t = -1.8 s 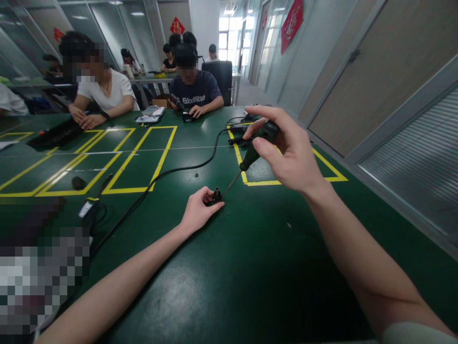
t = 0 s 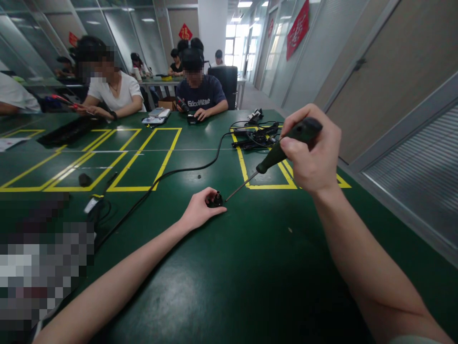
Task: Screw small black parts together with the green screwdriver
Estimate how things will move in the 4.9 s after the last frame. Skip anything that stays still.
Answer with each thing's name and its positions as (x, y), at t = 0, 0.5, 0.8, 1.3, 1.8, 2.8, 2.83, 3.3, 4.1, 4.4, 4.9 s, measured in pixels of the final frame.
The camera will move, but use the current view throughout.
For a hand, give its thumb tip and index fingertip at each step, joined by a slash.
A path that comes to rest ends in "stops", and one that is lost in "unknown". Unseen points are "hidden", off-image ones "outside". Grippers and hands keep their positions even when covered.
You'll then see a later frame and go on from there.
green-handled screwdriver: (272, 158) (261, 161) (258, 162) (251, 158) (252, 159) (248, 157) stops
right hand: (276, 137)/(278, 141) (258, 147)/(266, 145) (252, 149)/(263, 144) (250, 146)/(250, 126) (250, 146)/(250, 106) (250, 149)/(244, 118) (250, 150)/(244, 119) (251, 148)/(246, 117) (251, 145)/(246, 115) (251, 149)/(245, 117) (248, 150)/(245, 115)

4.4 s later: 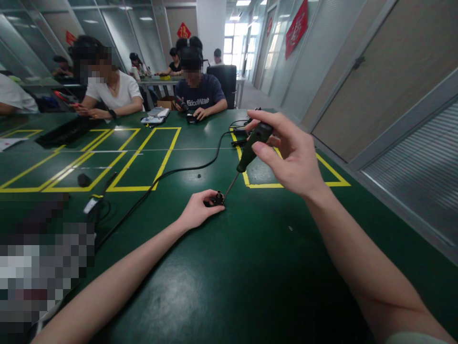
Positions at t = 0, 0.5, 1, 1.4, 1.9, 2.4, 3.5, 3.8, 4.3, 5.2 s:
right hand: (249, 148)/(243, 116) (246, 149)/(242, 114) (249, 149)/(243, 114) (251, 146)/(243, 116) (253, 141)/(246, 116) (254, 140)/(249, 116) (263, 136)/(249, 119) (256, 139)/(249, 119) stops

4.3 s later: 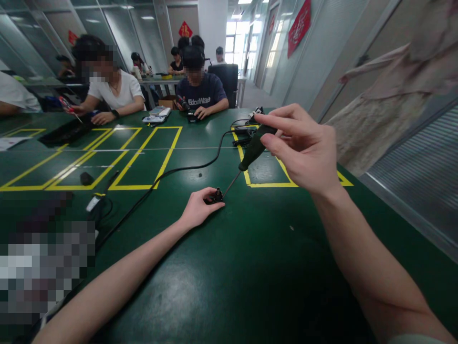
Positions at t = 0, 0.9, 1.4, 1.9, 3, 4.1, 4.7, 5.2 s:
green-handled screwdriver: (250, 156) (250, 154) (245, 156) (260, 155) (250, 154) (249, 154) (245, 158) (247, 159)
right hand: (259, 137)/(251, 118) (261, 138)/(250, 115) (252, 147)/(241, 123) (270, 140)/(262, 112) (258, 146)/(250, 116) (257, 145)/(249, 117) (248, 150)/(241, 125) (253, 149)/(242, 121)

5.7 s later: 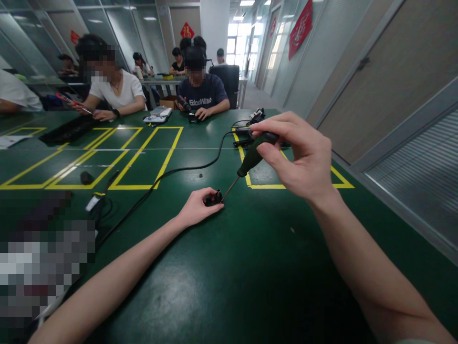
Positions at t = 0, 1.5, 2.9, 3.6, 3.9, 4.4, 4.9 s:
right hand: (255, 147)/(245, 131) (261, 141)/(254, 124) (262, 146)/(250, 127) (257, 147)/(249, 125) (257, 144)/(253, 128) (261, 134)/(255, 122) (264, 135)/(255, 121)

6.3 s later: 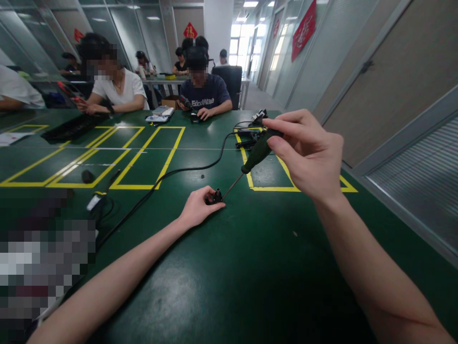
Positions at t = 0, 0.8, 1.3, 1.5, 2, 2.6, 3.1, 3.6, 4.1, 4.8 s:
green-handled screwdriver: (253, 158) (252, 155) (250, 158) (257, 159) (284, 166) (256, 171) (252, 187) (246, 195) stops
small black plastic part: (215, 197) (215, 197) (215, 197) (214, 196) (213, 196) (216, 196) (217, 187) (191, 185) (189, 196) (200, 200)
left hand: (225, 205)/(216, 200) (225, 205)/(216, 200) (224, 201)/(215, 202) (223, 201)/(213, 203) (223, 209)/(220, 189) (219, 201)/(218, 196) (219, 193)/(219, 188) (193, 190)/(192, 184) (186, 198)/(191, 188) (171, 170)/(194, 174)
right hand: (267, 140)/(259, 126) (267, 142)/(259, 122) (253, 156)/(248, 126) (268, 148)/(265, 120) (270, 139)/(263, 118) (249, 153)/(251, 144) (252, 163)/(257, 164) (248, 177)/(244, 176) (245, 178)/(241, 178) (244, 178)/(239, 178)

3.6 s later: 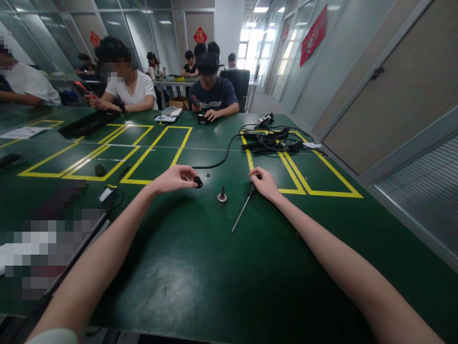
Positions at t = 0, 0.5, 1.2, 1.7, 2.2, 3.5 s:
green-handled screwdriver: (250, 195) (249, 197) (247, 197) (247, 200) (234, 221) (177, 194)
small black plastic part: (198, 182) (195, 193) (205, 197) (208, 199) (212, 203) (217, 198)
left hand: (200, 186)/(198, 181) (193, 194)/(197, 185) (179, 167)/(201, 172) (217, 209)/(216, 183) (222, 212)/(216, 211) (171, 182)/(168, 184)
right hand: (252, 178)/(249, 176) (250, 178)/(246, 178) (249, 178)/(244, 178) (247, 181)/(243, 182) (239, 202)/(241, 196) (214, 205)/(213, 199)

